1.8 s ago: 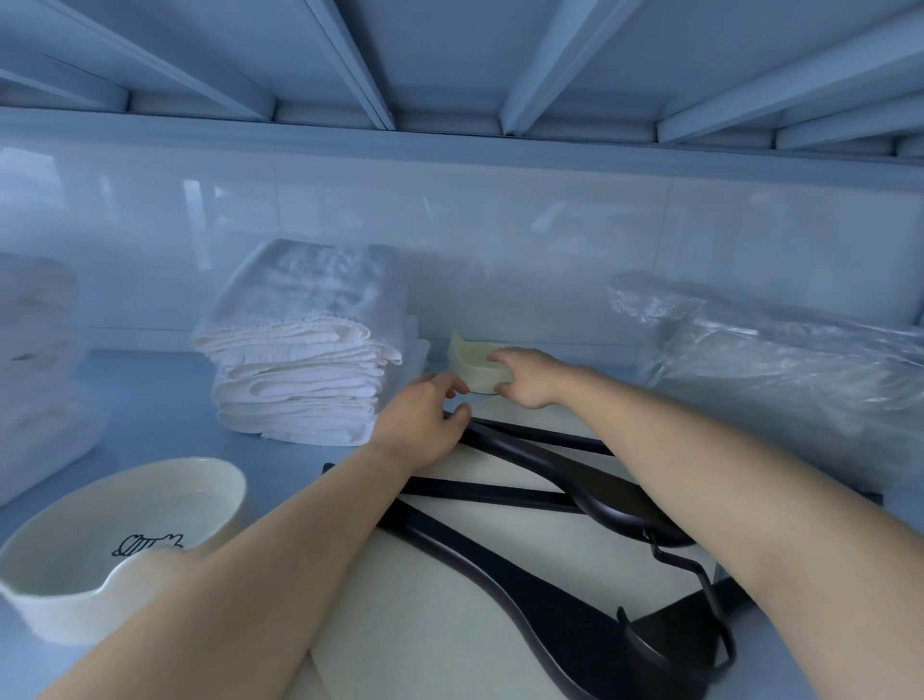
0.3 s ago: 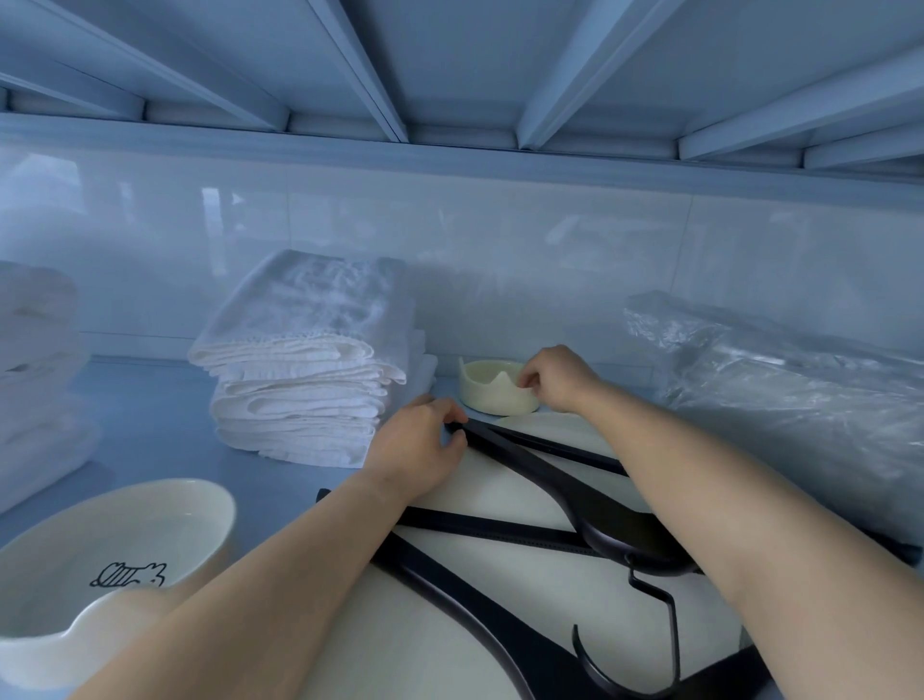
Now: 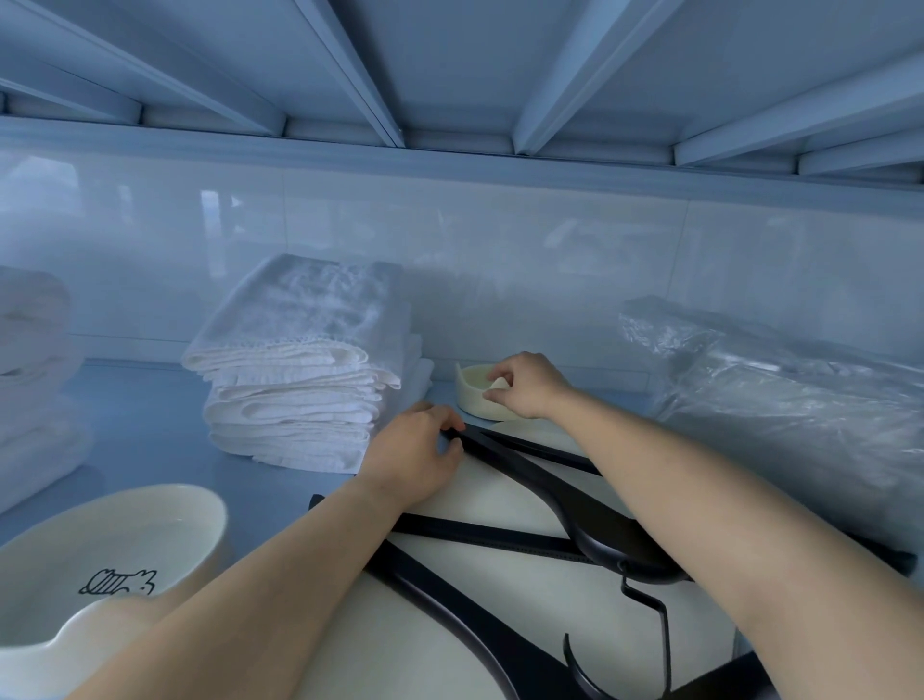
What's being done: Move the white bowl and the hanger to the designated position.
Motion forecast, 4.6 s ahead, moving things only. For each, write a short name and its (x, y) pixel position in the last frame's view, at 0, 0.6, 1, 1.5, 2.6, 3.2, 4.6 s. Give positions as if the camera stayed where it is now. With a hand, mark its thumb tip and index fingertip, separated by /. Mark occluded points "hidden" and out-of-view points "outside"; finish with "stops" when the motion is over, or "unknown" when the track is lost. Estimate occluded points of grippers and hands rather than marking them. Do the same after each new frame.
black hanger: (599, 525) (602, 528) (615, 532) (627, 537) (532, 627) (620, 689) outside
left hand: (459, 431)/(462, 418) (458, 448)/(494, 427) (464, 457)/(493, 430) (480, 451)/(503, 428) outside/(456, 655) (523, 692)/(595, 576) (439, 512)/(456, 499)
right hand: (487, 392)/(488, 376) (521, 394)/(511, 391) (543, 403)/(530, 374) (568, 417)/(551, 399) (540, 659)/(550, 567) outside/(641, 648) (629, 535)/(622, 527)

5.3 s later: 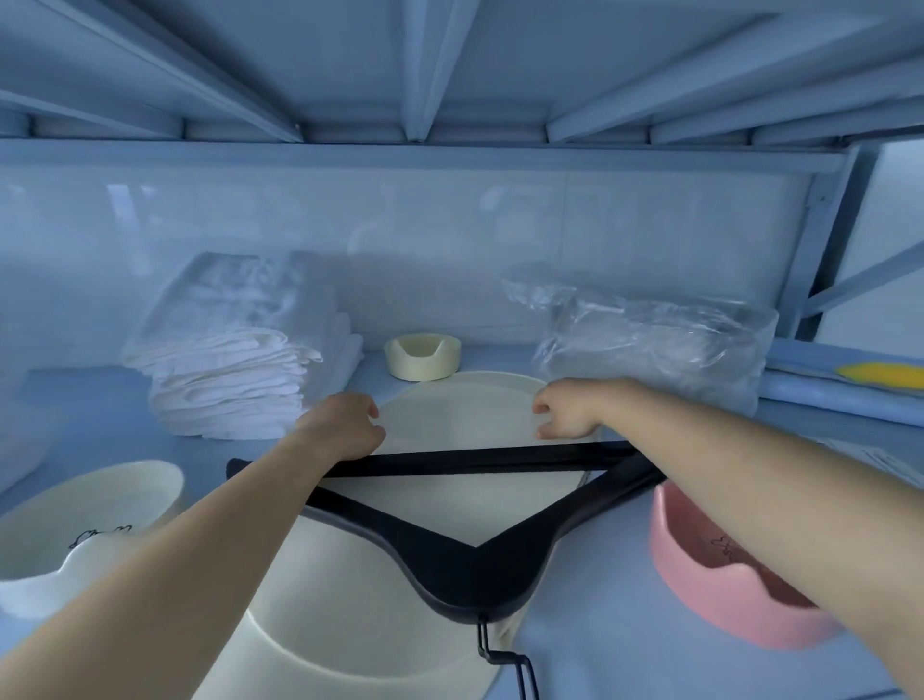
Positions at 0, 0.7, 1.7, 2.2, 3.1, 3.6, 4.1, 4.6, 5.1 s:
stack of cream oval mats: (426, 505) (426, 505) (426, 505) (426, 505) (426, 505) (426, 505) (426, 505) (436, 456) (464, 447)
clear plastic bag of containers: (657, 346) (657, 346) (657, 346) (657, 346) (661, 361) (648, 342) (674, 336) stops
left hand: (376, 427)/(378, 411) (372, 431)/(346, 425) (347, 434)/(342, 428) (450, 406)/(451, 374) (659, 388)/(656, 311) (547, 381)/(537, 333) (411, 428)/(393, 408) (394, 417)/(368, 405) (389, 414)/(388, 396)
right hand: (530, 430)/(532, 404) (504, 425)/(505, 400) (515, 416)/(529, 395) (563, 389)/(542, 367) (704, 383)/(712, 340) (641, 348)/(651, 313) (506, 407)/(504, 385) (500, 415)/(520, 390) (554, 382)/(534, 354)

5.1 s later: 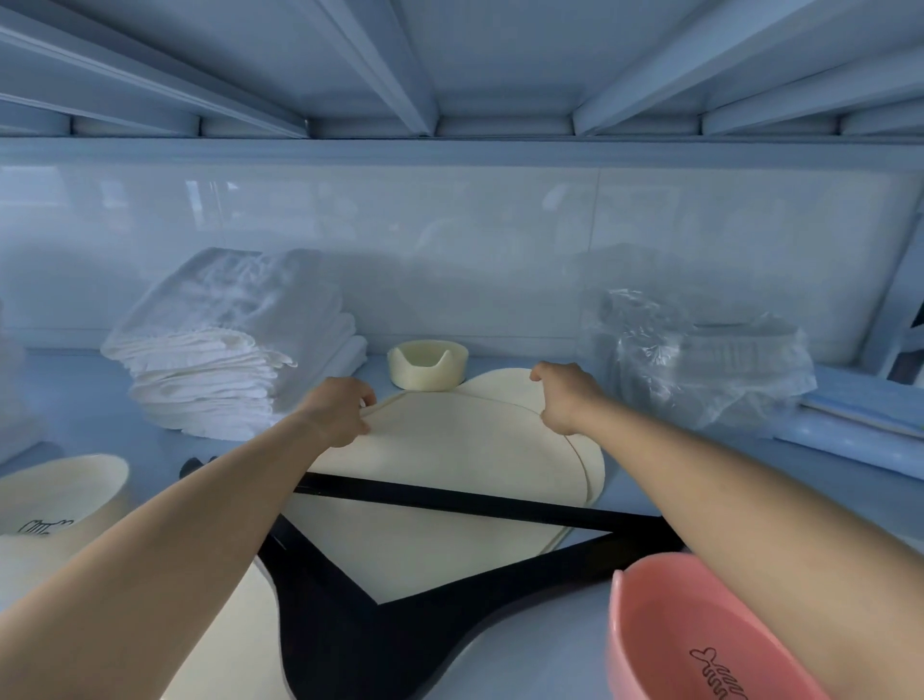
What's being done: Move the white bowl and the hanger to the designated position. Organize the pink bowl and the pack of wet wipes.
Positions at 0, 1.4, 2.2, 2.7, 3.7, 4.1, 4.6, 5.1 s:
black hanger: (368, 632) (368, 632) (377, 599) (378, 575) (452, 552) (432, 566) stops
black hanger: hidden (369, 636) (372, 620) (387, 591) (456, 570) hidden hidden hidden
stack of cream oval mats: (448, 469) (424, 531) (424, 531) (407, 502) (387, 525) (356, 483) stops
pink cat-ear bowl: (705, 638) (705, 638) (705, 638) (705, 638) (705, 638) (705, 638) (785, 675) (902, 683)
left hand: (366, 426)/(370, 406) (461, 443)/(468, 431) (265, 591)/(274, 510) (243, 652)/(329, 621) (219, 686)/(304, 596) outside/(606, 630) outside outside
right hand: (553, 408)/(537, 373) (527, 443)/(524, 426) (451, 647)/(411, 602) (471, 603)/(455, 593) (541, 568)/(503, 560) (661, 631)/(629, 571) outside/(856, 696) outside

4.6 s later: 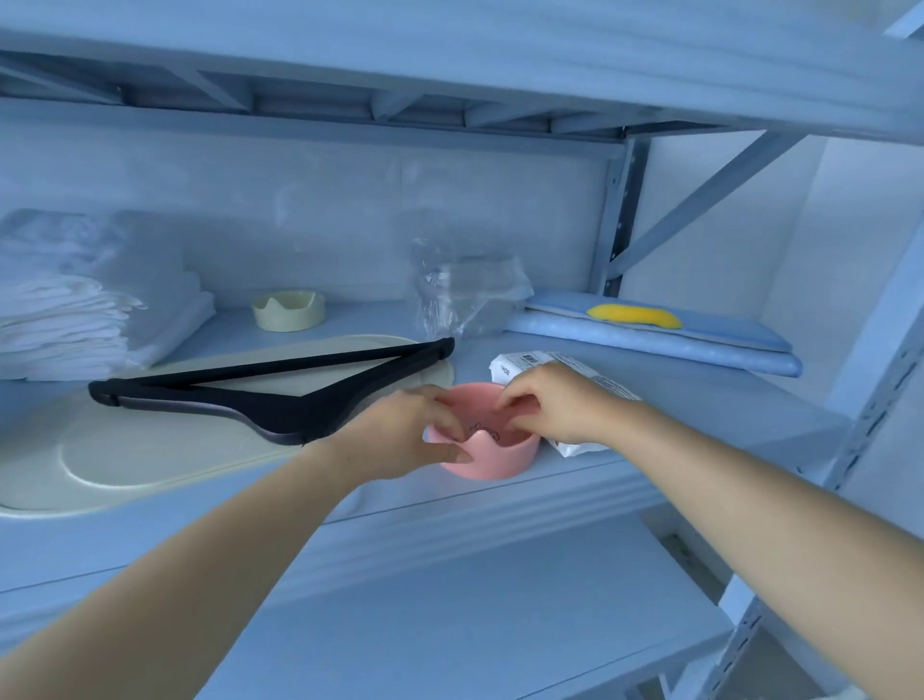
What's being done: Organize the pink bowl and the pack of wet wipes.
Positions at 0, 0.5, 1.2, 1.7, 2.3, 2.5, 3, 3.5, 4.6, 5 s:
stack of cream oval mats: (202, 433) (202, 433) (202, 433) (202, 433) (202, 433) (202, 433) (202, 433) (265, 421) (273, 436) (273, 436)
pink cat-ear bowl: (485, 433) (526, 414) stops
white pack of wet wipes: (566, 390) (604, 385) (630, 387) (641, 342) (607, 386) stops
left hand: (465, 456)/(466, 447) (540, 423)/(551, 392) (614, 415)/(644, 363) (636, 295)/(623, 296) (580, 353)/(576, 325) (518, 355)/(520, 335) (221, 440)/(241, 400) (198, 463)/(221, 445) (146, 472)/(171, 472) (190, 429)/(220, 408)
right hand: (510, 423)/(490, 413) (613, 413)/(600, 385) (658, 409)/(635, 371) (675, 305)/(673, 269) (600, 372)/(589, 361) (544, 370)/(534, 352) (385, 402)/(371, 402) (373, 420)/(381, 418) (350, 443)/(352, 437) (345, 413)/(330, 406)

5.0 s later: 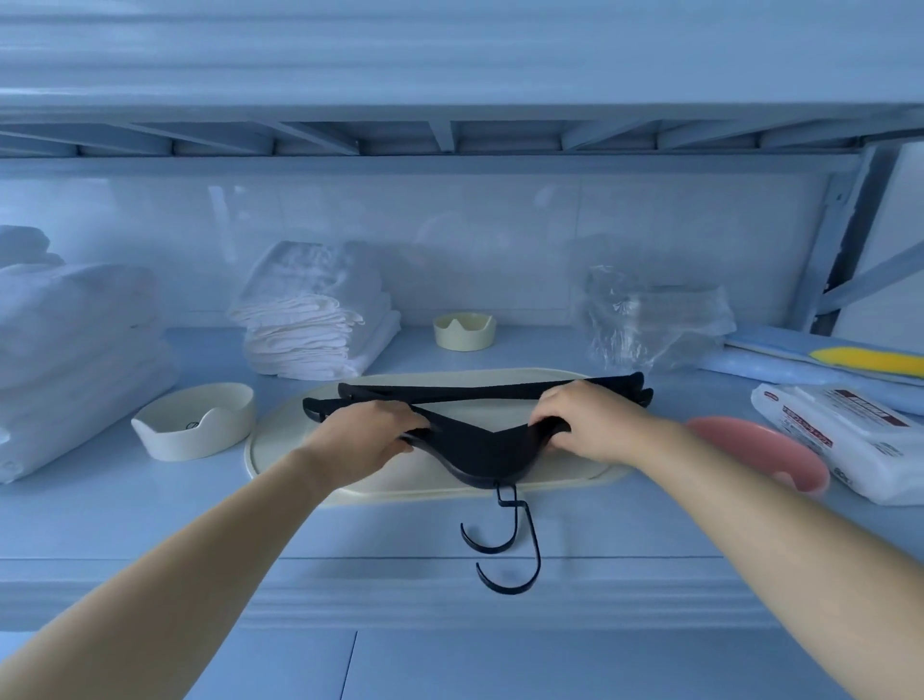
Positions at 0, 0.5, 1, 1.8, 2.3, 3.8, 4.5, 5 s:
black hanger: (491, 445) (495, 437) (476, 441) (579, 394) stops
black hanger: (488, 473) (491, 459) (469, 462) hidden hidden hidden hidden hidden
folded blue dotted pad with yellow handle: (830, 368) (830, 368) (830, 368) (830, 368) (830, 368) (869, 398) (872, 402) (909, 415)
left hand: (412, 438)/(434, 421) (435, 426)/(448, 418) (433, 411)/(478, 394) (722, 383)/(736, 364) outside outside outside outside
right hand: (549, 442)/(531, 432) (549, 431)/(534, 425) (569, 409)/(537, 384) (791, 381)/(767, 359) outside outside outside outside

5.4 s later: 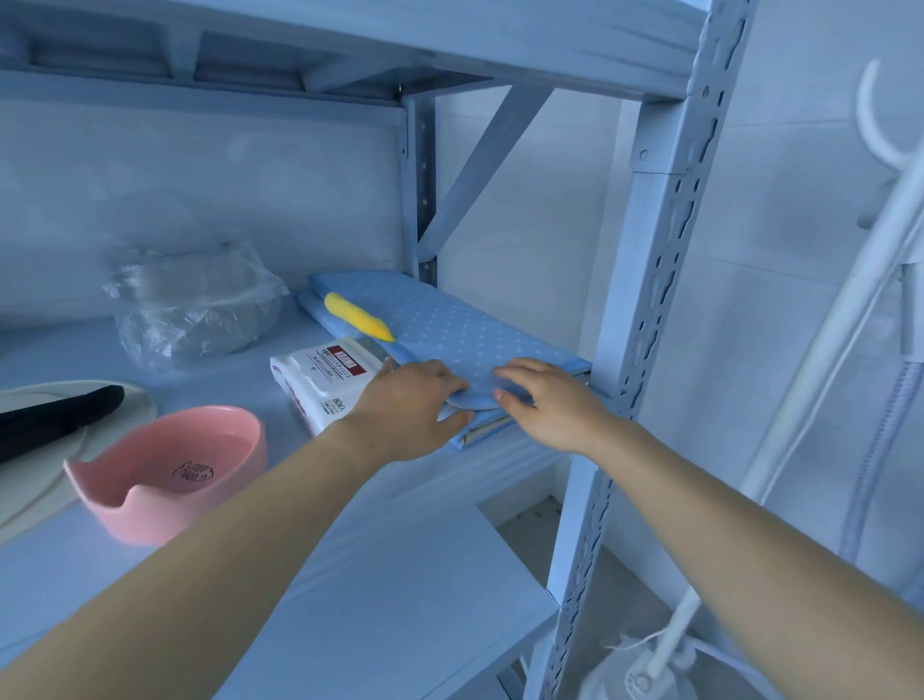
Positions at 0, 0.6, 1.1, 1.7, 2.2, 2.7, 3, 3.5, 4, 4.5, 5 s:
folded blue dotted pad with yellow handle: (440, 343) (453, 343) (452, 347) (495, 369) (495, 385) (502, 375) (494, 375) (490, 374) (483, 384) stops
left hand: (472, 406)/(468, 379) (461, 419)/(458, 381) (470, 438)/(445, 402) (513, 491)/(502, 433) (484, 518)/(470, 443) (511, 502)/(498, 439) (511, 497)/(496, 435) (517, 496)/(500, 434) (432, 420)/(423, 378) (322, 403)/(310, 361) (197, 325)/(197, 292)
right hand: (495, 388)/(492, 365) (498, 409)/(482, 366) (485, 423)/(472, 378) (547, 470)/(533, 409) (533, 498)/(515, 434) (568, 468)/(547, 425) (560, 456)/(540, 418) (555, 446)/(537, 413) (470, 395)/(455, 367) (352, 378)/(331, 348) (249, 319)/(232, 286)

